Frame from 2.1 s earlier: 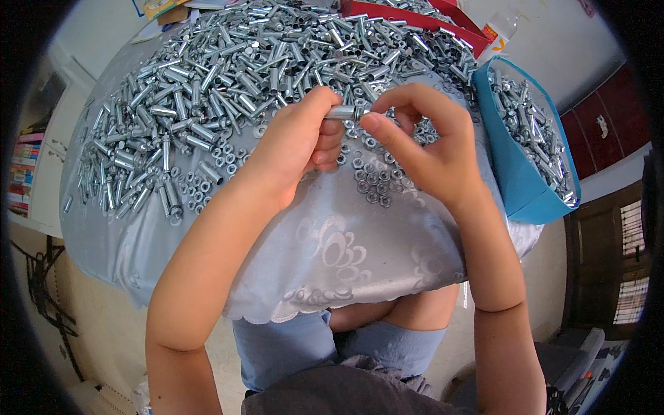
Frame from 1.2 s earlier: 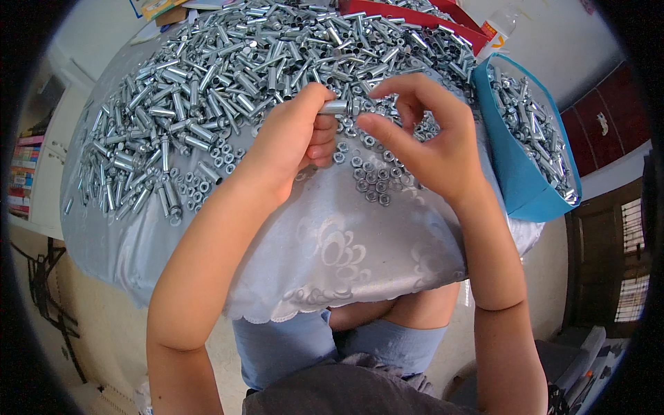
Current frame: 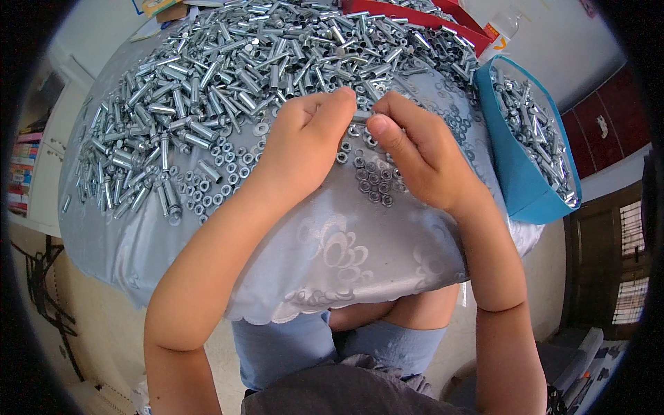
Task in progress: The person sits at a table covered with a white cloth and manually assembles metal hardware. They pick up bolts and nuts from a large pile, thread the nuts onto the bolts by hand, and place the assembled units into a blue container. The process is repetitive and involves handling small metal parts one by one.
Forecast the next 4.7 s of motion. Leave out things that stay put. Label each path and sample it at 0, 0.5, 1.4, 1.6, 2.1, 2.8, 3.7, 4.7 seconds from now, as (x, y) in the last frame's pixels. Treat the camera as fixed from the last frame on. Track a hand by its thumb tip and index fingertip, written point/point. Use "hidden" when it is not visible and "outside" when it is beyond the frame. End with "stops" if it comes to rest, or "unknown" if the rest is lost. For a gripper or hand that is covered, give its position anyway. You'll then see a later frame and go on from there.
assembled sleeve anchor with nut: (356, 116) (432, 201) hidden hidden hidden hidden hidden hidden
threaded steel bolt: hidden hidden hidden hidden hidden (304, 102) (349, 96) (346, 98)
steel anchor sleeve: hidden hidden hidden hidden hidden (367, 102) (381, 91) (377, 89)
left hand: (348, 94)/(342, 137) (396, 175)/(363, 199) (279, 117)/(286, 110) (280, 123)/(287, 111) (283, 128)/(289, 116) (299, 114)/(297, 103) (342, 112)/(341, 96) (330, 111)/(327, 54)
right hand: (371, 125)/(382, 135) (440, 65)/(412, 109) (432, 63)/(417, 89) (413, 79)/(410, 87) (385, 112)/(383, 102) (381, 108)/(384, 95) (399, 86)/(394, 82) (397, 87)/(390, 79)

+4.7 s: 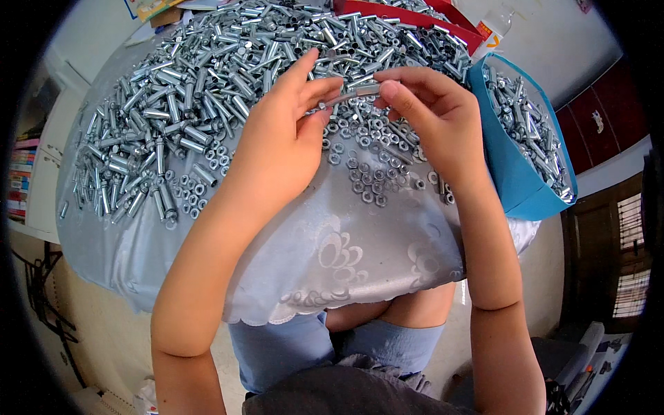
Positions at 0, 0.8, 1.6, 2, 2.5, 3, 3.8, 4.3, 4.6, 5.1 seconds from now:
threaded steel bolt: (338, 100) (349, 96) (339, 95) (350, 105) (330, 82) (334, 78) (332, 80) (336, 83) (349, 98) (352, 106)
steel anchor sleeve: (368, 90) (380, 93) (354, 96) (350, 105) (326, 82) (329, 79) (328, 80) (331, 85) (345, 99) (350, 106)
flat steel washer: hidden hidden hidden hidden hidden hidden (356, 153) (379, 90) (383, 93) (386, 100)
left hand: (322, 113)/(318, 56) (335, 102)/(329, 55) (345, 96)/(344, 87) (329, 85)/(322, 128) (300, 62)/(301, 114) (304, 61)/(312, 108) (300, 61)/(300, 115) (308, 62)/(314, 113) (324, 76)/(325, 129) (334, 79)/(328, 134)
right hand: (388, 87)/(381, 80) (387, 100)/(377, 82) (378, 100)/(369, 90) (384, 100)/(380, 95) (387, 147)/(384, 129) (373, 157)/(367, 147) (365, 158)/(366, 145) (379, 92)/(376, 98) (386, 88)/(383, 96) (391, 88)/(390, 99)

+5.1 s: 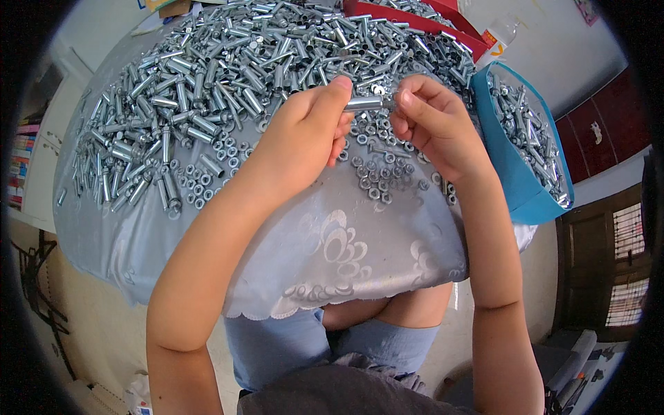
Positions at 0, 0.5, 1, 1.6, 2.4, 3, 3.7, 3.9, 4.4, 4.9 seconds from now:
threaded steel bolt: (365, 104) (366, 107) (361, 99) (361, 98) (357, 93) (363, 92) (329, 89) (330, 85) (337, 93) (352, 102)
steel anchor sleeve: (363, 104) (363, 107) (357, 98) (358, 99) (355, 93) (360, 92) (326, 90) (327, 87) (334, 93) (350, 103)
flat steel washer: (396, 101) (391, 103) (385, 97) (386, 96) (382, 92) (380, 89) (346, 81) (348, 75) (355, 88) (371, 101)
steel hex nut: (342, 157) (342, 157) (342, 157) (342, 157) (342, 157) (342, 157) (342, 157) (343, 154) (373, 102) (386, 102)
left hand: (350, 77)/(340, 130) (355, 82)/(336, 129) (339, 75)/(335, 129) (343, 79)/(329, 122) (338, 73)/(326, 120) (345, 66)/(330, 120) (318, 80)/(309, 114) (316, 77)/(308, 112) (326, 80)/(311, 117) (343, 83)/(316, 122)
right hand: (402, 90)/(400, 99) (399, 97)/(388, 105) (392, 105)/(384, 95) (401, 91)/(381, 93) (399, 96)/(388, 94) (393, 99)/(388, 92) (372, 146)/(369, 133) (357, 165)/(355, 148) (379, 105)/(372, 102) (395, 98)/(379, 100)

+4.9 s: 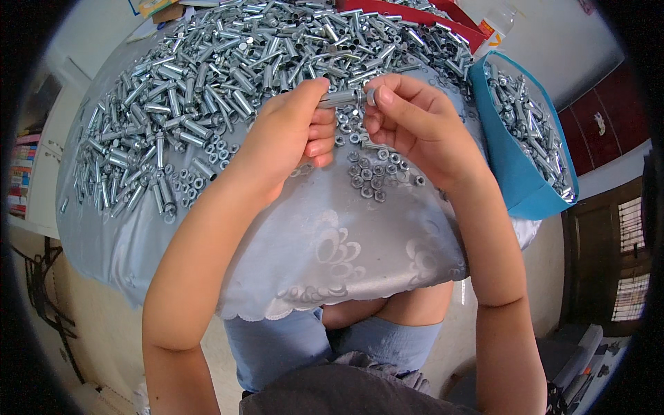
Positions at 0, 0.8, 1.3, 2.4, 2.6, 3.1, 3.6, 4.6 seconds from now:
threaded steel bolt: (338, 99) (335, 99) (337, 96) (340, 102) (339, 102) (337, 104) (340, 102) (352, 111)
steel anchor sleeve: (336, 100) (332, 100) (334, 97) (337, 102) (337, 102) (334, 104) (338, 102) (351, 111)
flat steel washer: (358, 96) (351, 97) (354, 94) (358, 101) (358, 100) (355, 104) (359, 100) (370, 111)
steel hex nut: (371, 96) (365, 96) (365, 92) (370, 102) (369, 100) (365, 105) (368, 99) (375, 111)
left hand: (328, 80)/(301, 122) (321, 77)/(302, 119) (322, 77)/(301, 122) (328, 82)/(305, 122) (326, 83)/(304, 122) (325, 83)/(303, 121) (327, 82)/(305, 122) (331, 83)/(327, 137)
right hand: (381, 92)/(366, 95) (369, 109)/(363, 83) (369, 109)/(371, 84) (370, 115)/(376, 98) (382, 93)/(393, 118) (370, 114)/(376, 103) (368, 126)/(371, 102) (373, 118)/(388, 131)

